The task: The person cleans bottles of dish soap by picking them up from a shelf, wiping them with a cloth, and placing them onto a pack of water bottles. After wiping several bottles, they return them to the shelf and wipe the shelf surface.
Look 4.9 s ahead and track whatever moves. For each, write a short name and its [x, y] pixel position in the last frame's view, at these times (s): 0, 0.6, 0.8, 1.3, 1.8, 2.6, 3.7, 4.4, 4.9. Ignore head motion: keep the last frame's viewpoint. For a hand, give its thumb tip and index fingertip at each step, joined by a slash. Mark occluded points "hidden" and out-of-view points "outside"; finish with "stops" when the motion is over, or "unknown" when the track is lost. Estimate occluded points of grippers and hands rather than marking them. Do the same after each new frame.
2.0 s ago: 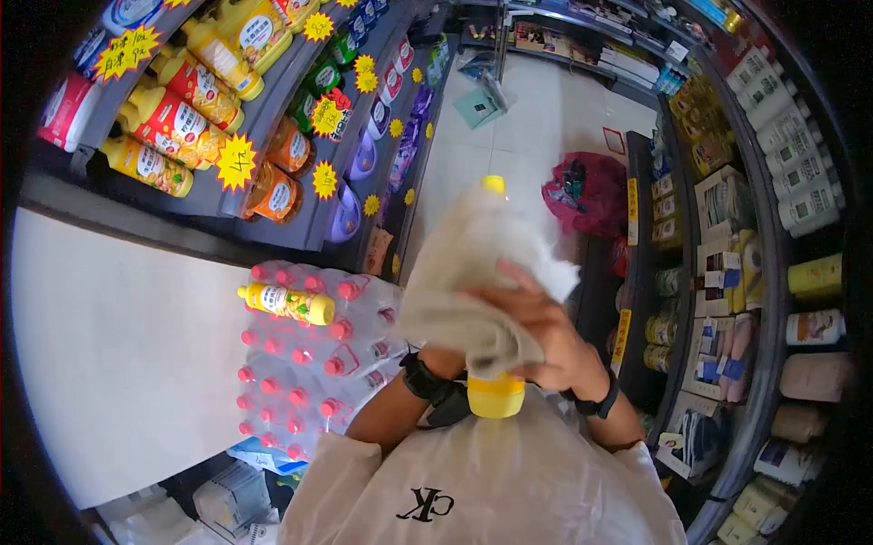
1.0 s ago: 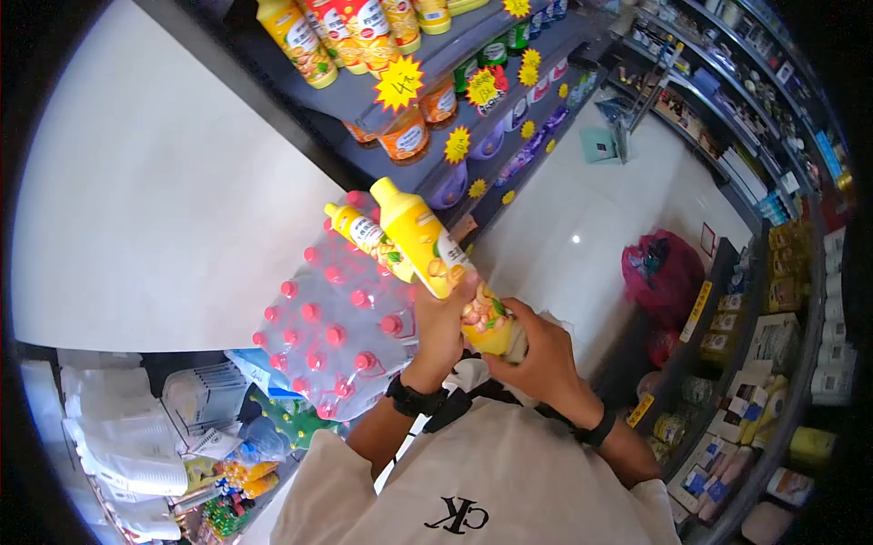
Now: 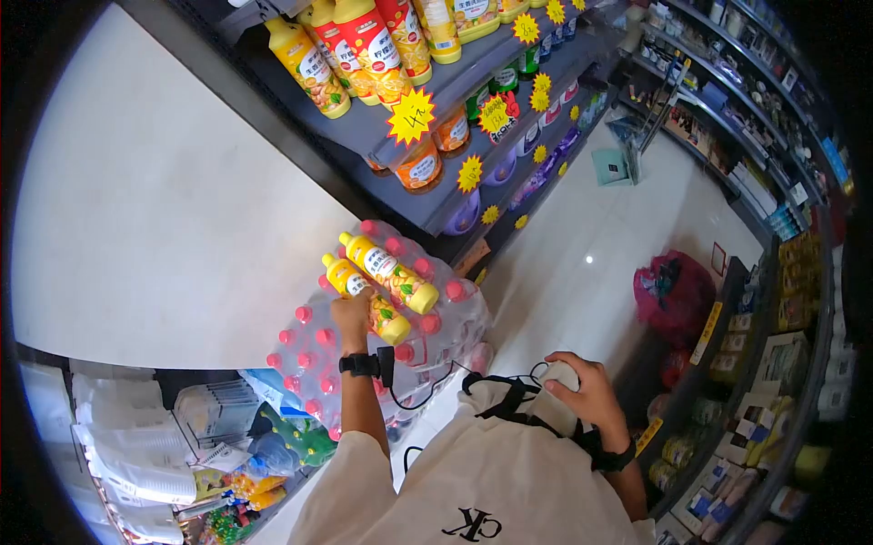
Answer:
off-white cleaning cloth: [552, 391] [562, 388] [563, 393] [557, 398] [562, 395] [596, 392] [621, 364] [680, 329] [585, 390]
yellow dish soap bottle: [308, 67] [308, 67] [308, 67] [303, 68] [305, 70] [463, 245] [592, 347] [586, 331] [619, 316]
left hand: [369, 287]/[361, 296] [335, 239]/[297, 235] [305, 159]/[264, 164] [320, 87]/[290, 95] [327, 76]/[306, 77] [484, 279]/[465, 232] [588, 361]/[607, 330] [568, 293]/[604, 316] [584, 318]/[616, 352]
right hand: [548, 383]/[553, 359] [558, 382]/[566, 351] [559, 383]/[567, 354] [552, 388]/[561, 364] [552, 388]/[561, 367] [602, 385]/[605, 376] [632, 374]/[639, 337] [691, 360]/[699, 328] [604, 498]/[552, 440]

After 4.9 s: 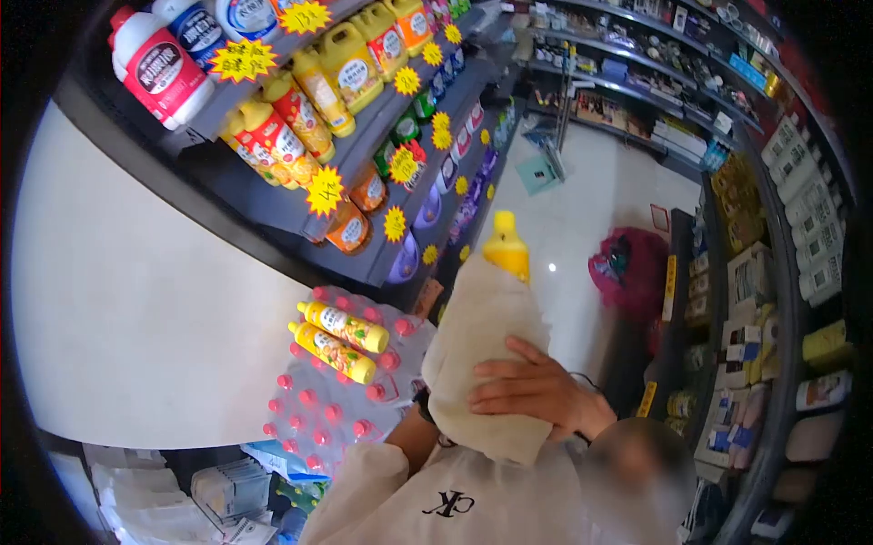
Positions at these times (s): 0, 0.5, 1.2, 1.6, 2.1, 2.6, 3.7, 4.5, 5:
off-white cleaning cloth: [484, 357] [498, 388] [595, 294] [575, 274] [517, 365] [541, 400] [580, 319] [596, 416] [555, 366]
yellow dish soap bottle: [502, 293] [503, 309] [511, 325] [531, 336] [511, 332] [507, 316] [578, 388] [502, 381] [336, 345]
left hand: [483, 306]/[523, 325] [478, 309]/[514, 322] [516, 310]/[521, 310] [511, 292]/[539, 308] [505, 312]/[537, 315] [468, 288]/[515, 288] [559, 342]/[590, 352] [460, 356]/[481, 343] [327, 320]/[305, 331]
right hand: [539, 444]/[478, 407] [549, 439]/[500, 425] [627, 299]/[614, 286] [584, 296]/[573, 287] [596, 406]/[516, 387] [601, 401]/[557, 392] [586, 360]/[588, 313] [641, 394]/[623, 374] [579, 346]/[570, 331]

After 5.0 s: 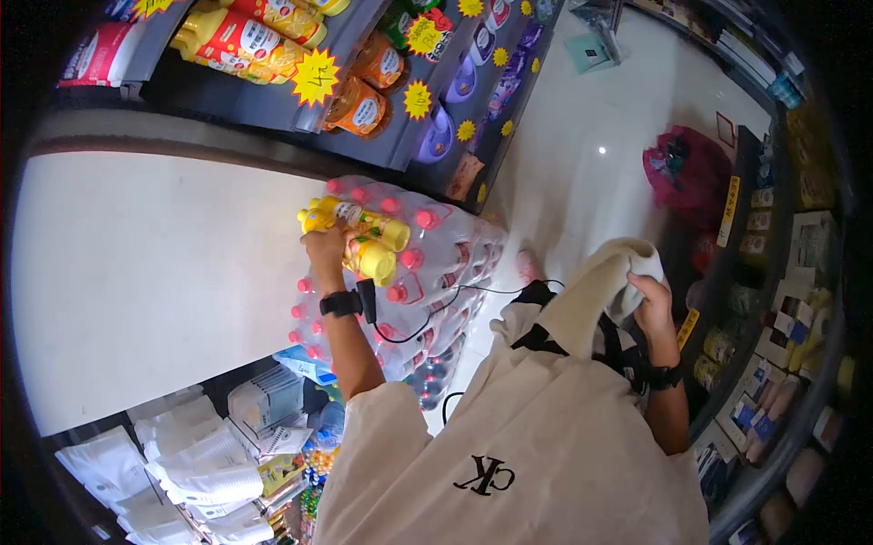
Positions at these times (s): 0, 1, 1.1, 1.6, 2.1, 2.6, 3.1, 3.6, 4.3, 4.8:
off-white cleaning cloth: [600, 293] [394, 239] [403, 241] [392, 246] [394, 250] [392, 249] [395, 253] [385, 257] [369, 294] [381, 303]
yellow dish soap bottle: [368, 222] [368, 222] [368, 222] [368, 222] [368, 222] [368, 222] [368, 222] [351, 217] [335, 268] [339, 270]
yellow dish soap bottle: [349, 253] [349, 253] [349, 253] [349, 253] [349, 253] [336, 249] [340, 259] [330, 291] [326, 297] [313, 296]
yellow dish soap bottle: [349, 247] [320, 239] [312, 252] [336, 288] [335, 286] [314, 286] [314, 286] [314, 286] hidden hidden
left hand: [339, 219]/[318, 233] [332, 222]/[306, 235] [313, 236]/[297, 243] [336, 273]/[319, 277] [338, 269]/[301, 281] [343, 252]/[324, 255] [352, 261]/[334, 271] [338, 300]/[308, 309] [339, 300]/[322, 308] [345, 283]/[311, 290]
right hand: [632, 275]/[624, 251] [383, 213]/[384, 212] [387, 216]/[387, 212] [381, 222]/[379, 216] [383, 224]/[383, 208] [381, 227]/[380, 215] [385, 231]/[381, 217] [360, 241]/[345, 216] [354, 289]/[322, 277] [391, 298]/[361, 289]

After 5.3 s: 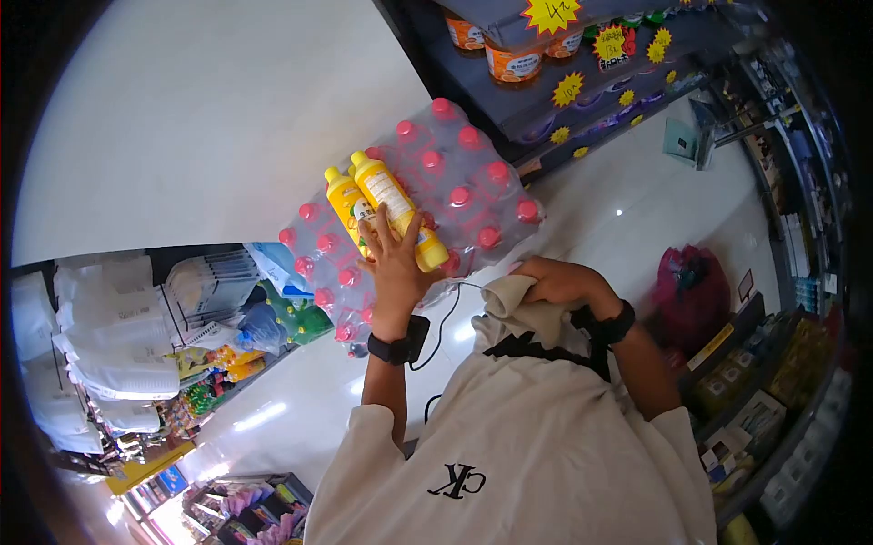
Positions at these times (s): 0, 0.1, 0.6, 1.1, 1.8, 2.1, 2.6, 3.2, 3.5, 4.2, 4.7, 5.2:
off-white cleaning cloth: [520, 311] [517, 313] [525, 302] [601, 236] [703, 224] [706, 209] [666, 187] [649, 178] [648, 170] [743, 81] [789, 130] [775, 125]
yellow dish soap bottle: hidden hidden hidden hidden hidden hidden hidden hidden outside [715, 151] [751, 193] [743, 182]
left hand: [438, 275]/[423, 214] [434, 270]/[421, 213] [426, 265]/[415, 207] [562, 254]/[558, 188] outside outside outside outside outside [681, 90]/[721, 129] [731, 134]/[749, 161] [732, 139]/[738, 150]
right hand: [519, 306]/[502, 293] [516, 306]/[499, 292] [524, 294]/[510, 279] [610, 244]/[600, 227] [711, 223]/[698, 206] [714, 205]/[703, 190] [676, 187]/[664, 173] [661, 174]/[650, 161] [663, 162]/[648, 148] [762, 132]/[739, 93] [796, 189]/[781, 149] [783, 189]/[770, 157]

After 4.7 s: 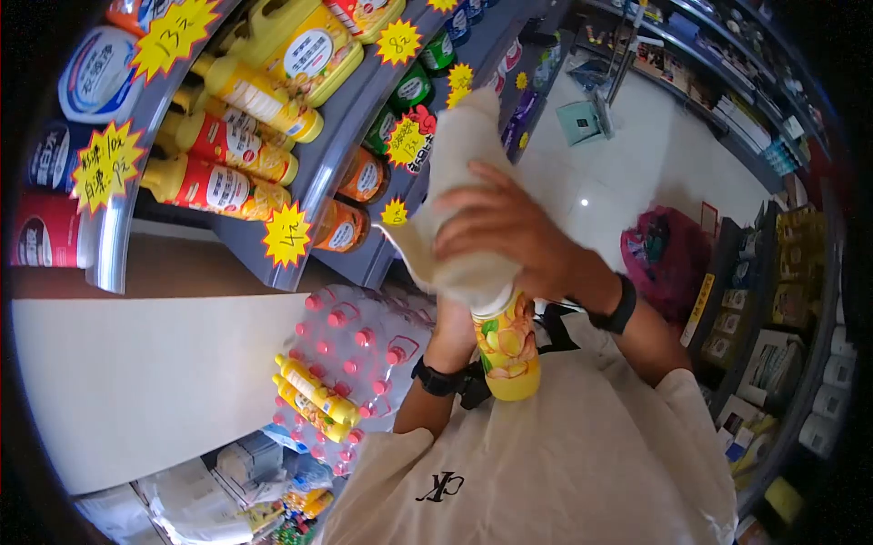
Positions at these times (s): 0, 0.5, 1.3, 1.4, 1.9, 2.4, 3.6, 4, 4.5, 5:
off-white cleaning cloth: [461, 211] [442, 226] [415, 220] [409, 275] [423, 256] [479, 257] [452, 373] [402, 401] [377, 402] [379, 401]
yellow dish soap bottle: [310, 409] [310, 409] [310, 409] [310, 409] [310, 409] [310, 409] [310, 409] [310, 409] [296, 402] [289, 403]
yellow dish soap bottle: [494, 293] [476, 291] [449, 302] [430, 299] [455, 308] [516, 299] [342, 346] [311, 364] stops
left hand: [431, 260]/[479, 256] [430, 269]/[462, 254] [413, 267]/[453, 253] [394, 270]/[434, 250] [391, 288]/[395, 250] [462, 259]/[504, 237] [340, 326]/[330, 325] [325, 365]/[308, 371] [326, 398]/[300, 398] [322, 398]/[295, 400]
right hand: [492, 296]/[451, 261] [464, 318]/[430, 297] [455, 301]/[423, 257] [472, 356]/[420, 333] [457, 341]/[413, 294] [500, 323]/[469, 297] [404, 350]/[397, 320] [349, 397]/[351, 380] [332, 398]/[337, 375] [331, 393]/[342, 367]

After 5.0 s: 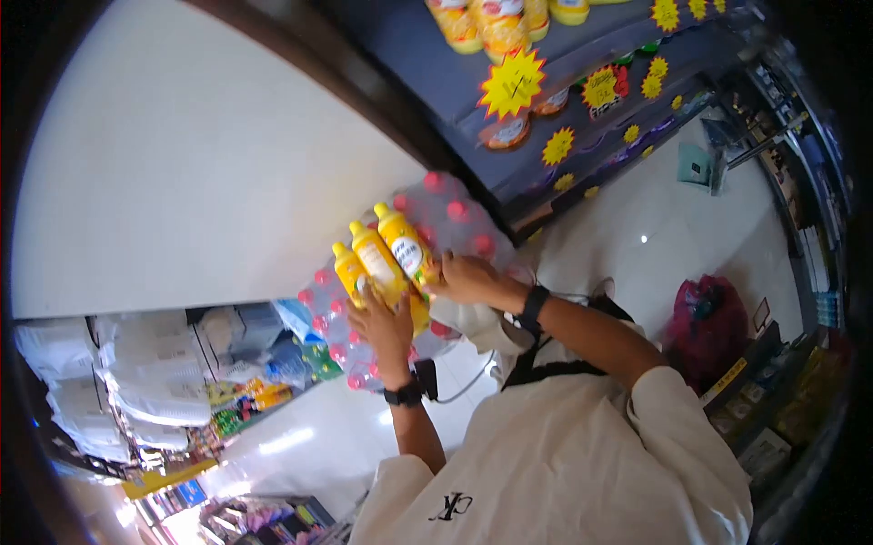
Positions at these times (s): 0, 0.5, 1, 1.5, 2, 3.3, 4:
off-white cleaning cloth: [477, 324] [598, 273] [720, 227] [743, 217] [764, 172] [775, 102] [752, 136]
yellow dish soap bottle: [381, 267] [404, 276] stops
yellow dish soap bottle: [356, 283] [384, 298] stops
yellow dish soap bottle: [408, 248] [431, 258] stops
yellow dish soap bottle: outside outside outside outside [733, 15] [736, 209] [746, 226]
left hand: [405, 293]/[366, 282] [580, 249]/[578, 237] outside outside [737, 55]/[715, 15] [689, 148]/[712, 166] [710, 150]/[716, 151]
right hand: [425, 291]/[448, 266] [599, 233]/[586, 224] [735, 216]/[714, 201] [755, 229]/[738, 196] [770, 201]/[766, 170] [801, 199]/[758, 111] [757, 215]/[762, 149]

